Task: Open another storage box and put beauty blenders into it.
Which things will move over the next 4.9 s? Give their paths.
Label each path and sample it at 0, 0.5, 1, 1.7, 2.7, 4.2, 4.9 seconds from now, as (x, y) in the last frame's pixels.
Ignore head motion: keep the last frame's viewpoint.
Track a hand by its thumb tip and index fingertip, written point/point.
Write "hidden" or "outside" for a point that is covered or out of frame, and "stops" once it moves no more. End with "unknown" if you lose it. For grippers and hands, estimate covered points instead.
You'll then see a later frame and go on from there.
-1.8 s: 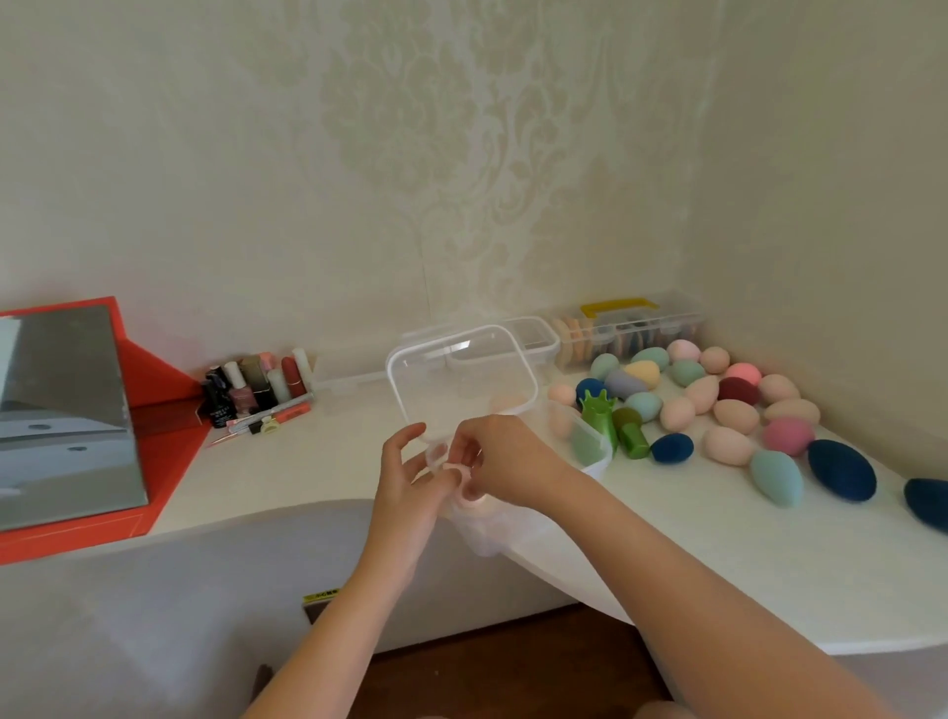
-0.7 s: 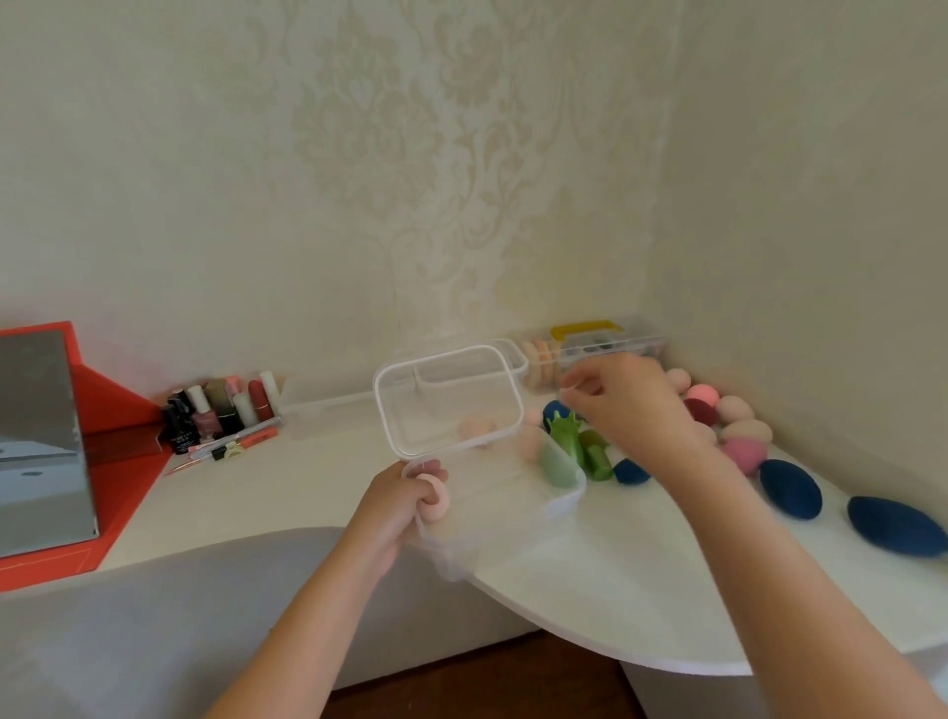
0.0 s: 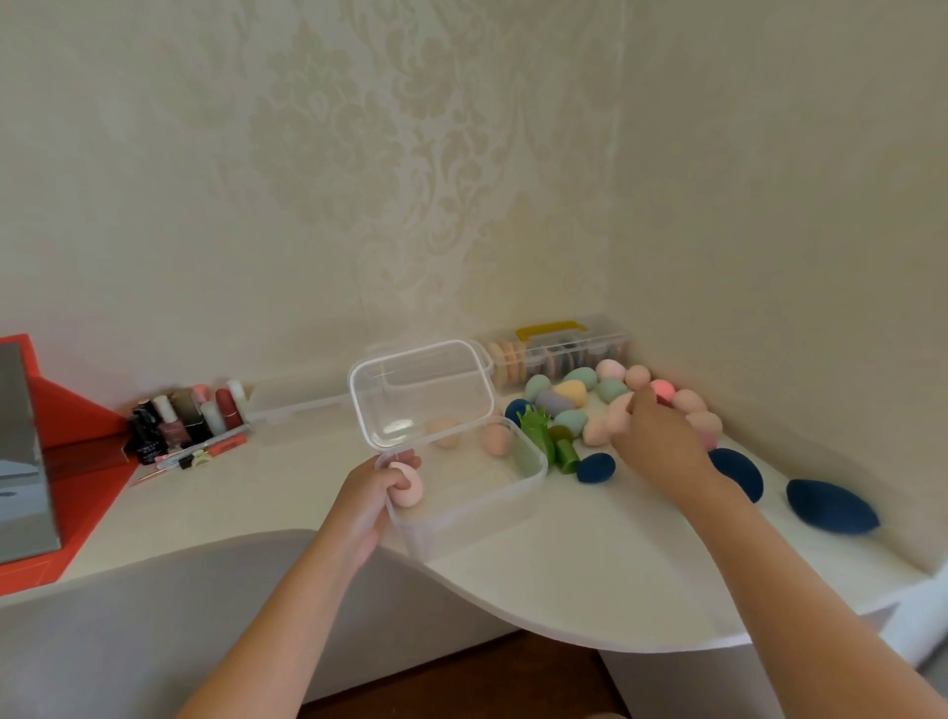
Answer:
soft pink makeup sponge: (622, 417) (419, 495) (406, 500) (410, 507) stops
blush pink makeup sponge: (597, 430) (597, 430) (597, 430) (597, 430) (595, 386) (422, 524) (406, 537)
left hand: (399, 486)/(417, 458) (406, 494)/(422, 470) (406, 494)/(427, 469) (420, 500)/(436, 466) (421, 490)/(431, 455) (414, 495)/(427, 462) (422, 490)/(431, 458)
right hand: (618, 422)/(629, 411) (428, 508)/(411, 480) (412, 516)/(407, 475) (415, 478)/(412, 467) (586, 383)/(595, 371) (420, 504)/(424, 497) (524, 373)/(535, 382)

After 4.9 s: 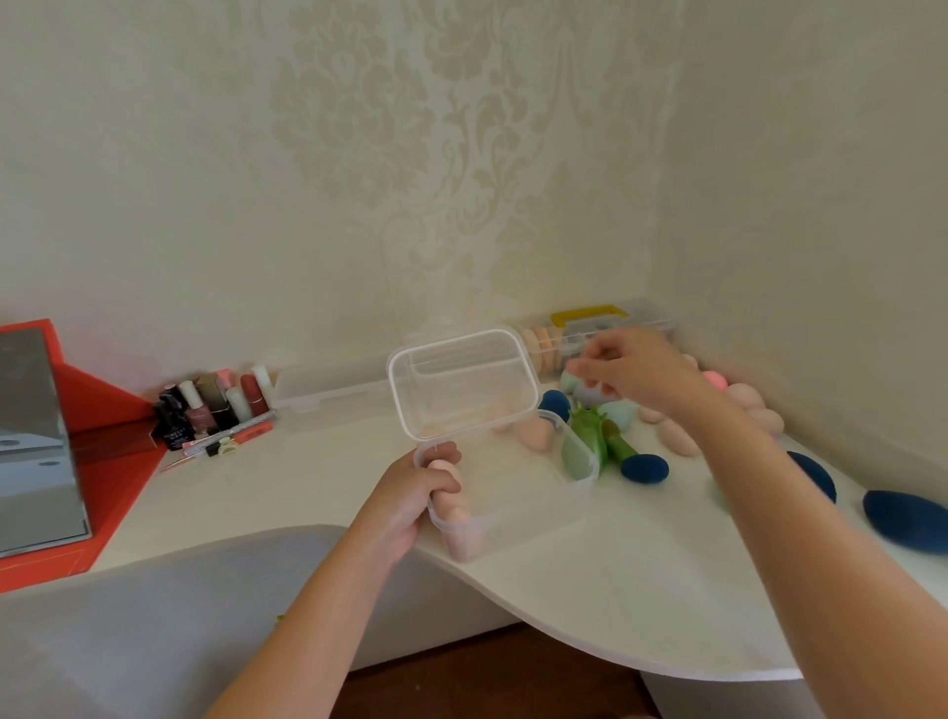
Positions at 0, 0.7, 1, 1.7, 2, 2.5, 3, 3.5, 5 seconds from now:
clear plastic box with hinged lid: (496, 448) (491, 447) (486, 453) (448, 459) (419, 456) (406, 469) (406, 466) (403, 460) (352, 476)
peach makeup sponge: (677, 437) (667, 393) (522, 420) (422, 475) (414, 496) (382, 511) (380, 509) hidden hidden
peach pink makeup sponge: (535, 433) (535, 433) (535, 433) (535, 433) (535, 433) (535, 433) (511, 437) (412, 480) (333, 523)
left hand: (457, 490)/(465, 454) (453, 491)/(463, 456) (453, 494)/(461, 458) (432, 485)/(370, 466) (417, 484)/(445, 483) (387, 497)/(414, 496) (387, 498)/(415, 488) (395, 493)/(419, 485) (336, 530)/(348, 506)
right hand: (568, 365)/(581, 376) (666, 390)/(668, 379) (520, 426)/(514, 391) (436, 491)/(443, 464) (453, 478)/(418, 489) (512, 407)/(522, 409) (506, 420)/(509, 417) (407, 501)/(399, 467) (428, 468)/(401, 428)

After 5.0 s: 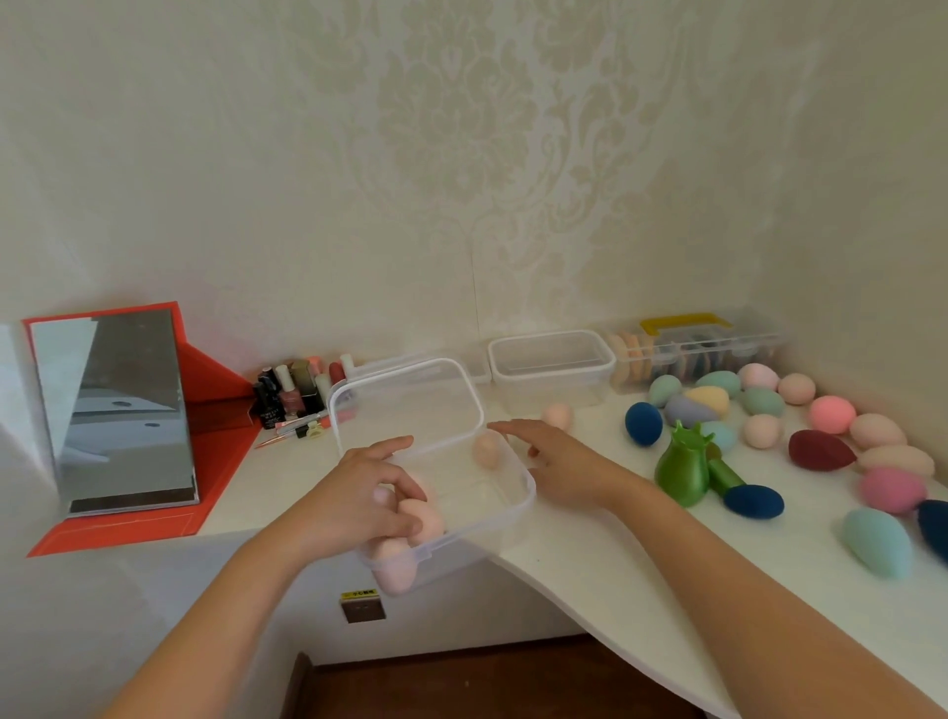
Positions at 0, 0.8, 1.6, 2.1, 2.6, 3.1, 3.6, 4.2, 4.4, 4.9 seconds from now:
clear plastic box with hinged lid: (437, 474) (490, 466) (517, 452) (522, 452) (525, 453) (514, 461) (512, 461) (522, 465) (534, 463) (531, 461)
peach pink makeup sponge: (419, 520) (490, 512) hidden hidden hidden (496, 494) (491, 491) (515, 498) (533, 497) hidden
light orange makeup sponge: (489, 449) (527, 469) (549, 495) (538, 527) (531, 527) (592, 542) stops
light peach makeup sponge: (558, 418) (558, 418) (558, 418) (558, 418) (558, 418) (558, 418) (584, 409) (587, 453) (589, 467) (567, 469)
left hand: (419, 528)/(433, 504) (489, 517)/(494, 491) (515, 485)/(529, 471) (509, 482)/(526, 471) (521, 485)/(536, 474) (503, 498)/(517, 477) (495, 493)/(511, 474) (520, 504)/(532, 480) (536, 506)/(549, 481) (540, 502)/(555, 450)
right hand: (509, 473)/(483, 429) (501, 477)/(504, 463) (530, 509)/(525, 491) (517, 502)/(516, 514) (523, 491)/(540, 516) (581, 402)/(559, 390) (575, 417)/(581, 412) (549, 475)/(531, 443) (561, 480)/(552, 453) (556, 451)/(559, 453)

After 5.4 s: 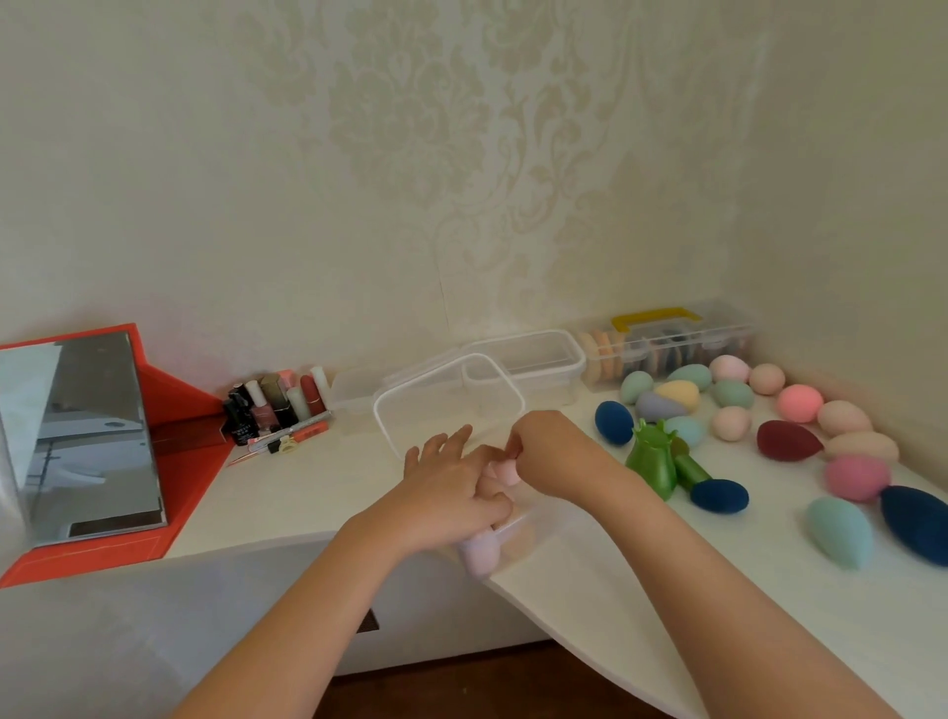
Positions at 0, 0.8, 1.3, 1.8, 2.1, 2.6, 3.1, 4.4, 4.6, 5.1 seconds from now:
clear plastic box with hinged lid: (481, 463) (530, 469) (531, 470) (527, 471) (526, 472) (520, 464) (514, 464) (523, 459) (521, 460) (512, 468)
light peach makeup sponge: (504, 471) (555, 473) (552, 473) (545, 478) (537, 484) (535, 480) hidden hidden hidden hidden
nude makeup sponge: (730, 422) (720, 420) (702, 362) (578, 462) (565, 487) (558, 489) (552, 499) stops
lilac pink makeup sponge: (729, 368) (729, 368) (729, 368) (729, 368) (729, 368) (729, 368) (729, 368) (721, 346) (714, 307) (576, 453)
left hand: (502, 498)/(514, 449) (532, 502)/(563, 459) (533, 501)/(560, 454) (533, 505)/(558, 455) (529, 504)/(560, 453) (532, 506)/(557, 456) (527, 500)/(587, 480) (534, 491)/(574, 471) (531, 491)/(573, 475) (534, 490)/(569, 480)
right hand: (524, 450)/(513, 455) (728, 418)/(703, 401) (695, 333)/(680, 335) (567, 472)/(545, 437) (571, 484)/(555, 457) (557, 490)/(559, 454) (574, 475)/(550, 456) (717, 349)/(756, 327) (688, 318)/(732, 292) (575, 484)/(560, 434)

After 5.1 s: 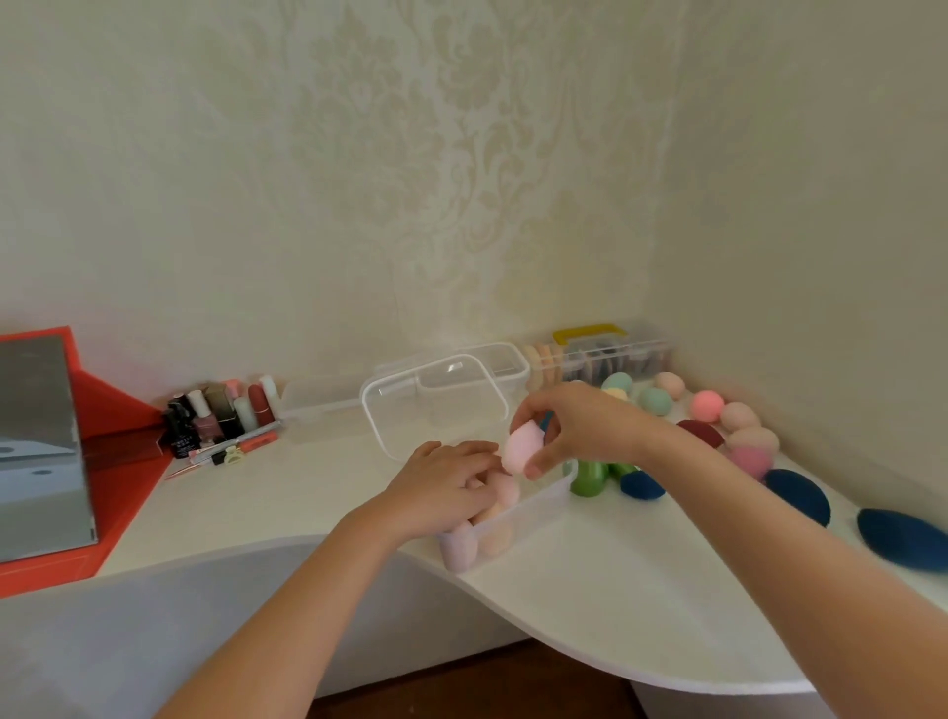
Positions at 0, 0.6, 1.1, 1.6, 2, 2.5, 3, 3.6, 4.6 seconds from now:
lilac pink makeup sponge: (523, 448) (522, 507) (517, 509) (519, 521) (518, 531) stops
beige peach makeup sponge: (670, 385) (670, 385) (670, 385) (670, 385) (670, 385) (665, 372) (668, 315) (542, 446) (512, 462)
left hand: (485, 484)/(516, 475) (486, 482)/(516, 476) (484, 471)/(507, 476) (528, 474)/(509, 483) (527, 496)/(525, 469) (527, 494)/(527, 469) (528, 490)/(525, 466) (529, 489)/(521, 466) (523, 485)/(534, 488)
right hand: (522, 475)/(508, 432) (516, 492)/(516, 484) (497, 485)/(519, 486) (625, 356)/(627, 366) (677, 371)/(673, 356) (652, 377)/(665, 362) (644, 332)/(659, 315) (535, 461)/(510, 426) (523, 450)/(519, 446)

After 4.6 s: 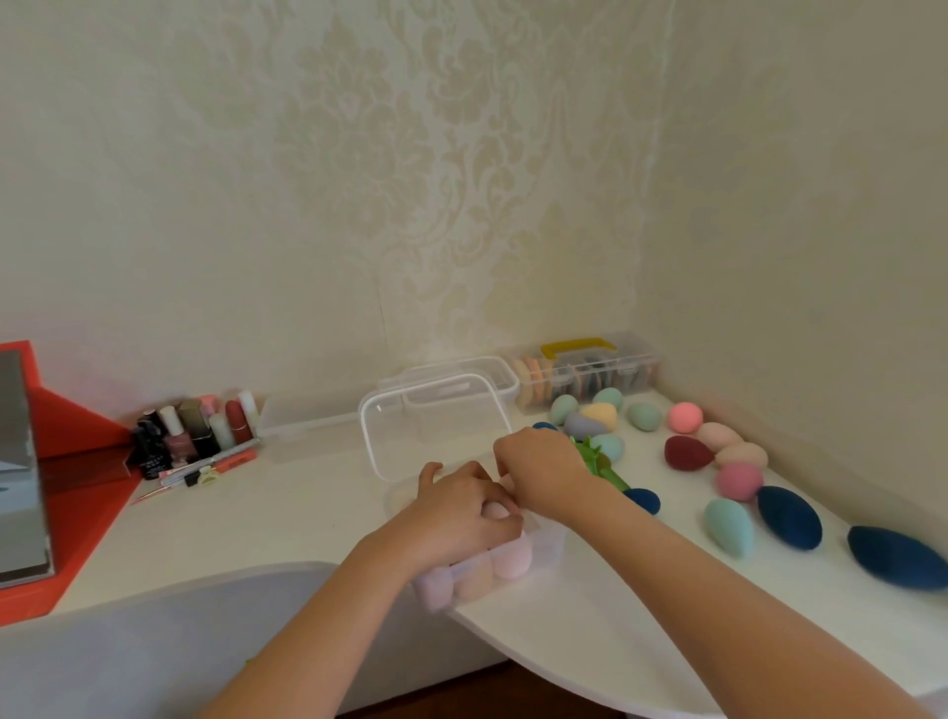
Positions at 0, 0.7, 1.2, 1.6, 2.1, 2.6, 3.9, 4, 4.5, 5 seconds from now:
beige pink makeup sponge: (718, 437) (718, 437) (716, 411) (615, 388) (534, 513) (535, 512) (564, 541) stops
beige makeup sponge: (742, 457) (742, 457) (742, 457) (742, 457) (742, 457) (742, 457) (716, 439) (680, 382) (538, 498) (534, 511)
left hand: (516, 507)/(527, 508) (518, 511)/(526, 490) (517, 505)/(529, 488) (517, 511)/(530, 494) (531, 503)/(529, 509) (513, 508)/(534, 516) (517, 512)/(534, 515) (517, 511)/(533, 516) (513, 514)/(524, 536) (521, 512)/(535, 518)
right hand: (515, 468)/(510, 464) (722, 424)/(718, 411) (712, 410)/(718, 407) (577, 402)/(571, 369) (529, 513)/(531, 504) (523, 500)/(518, 485) (724, 423)/(717, 404) (679, 390)/(687, 371) (517, 502)/(517, 477) (543, 510)/(529, 500)

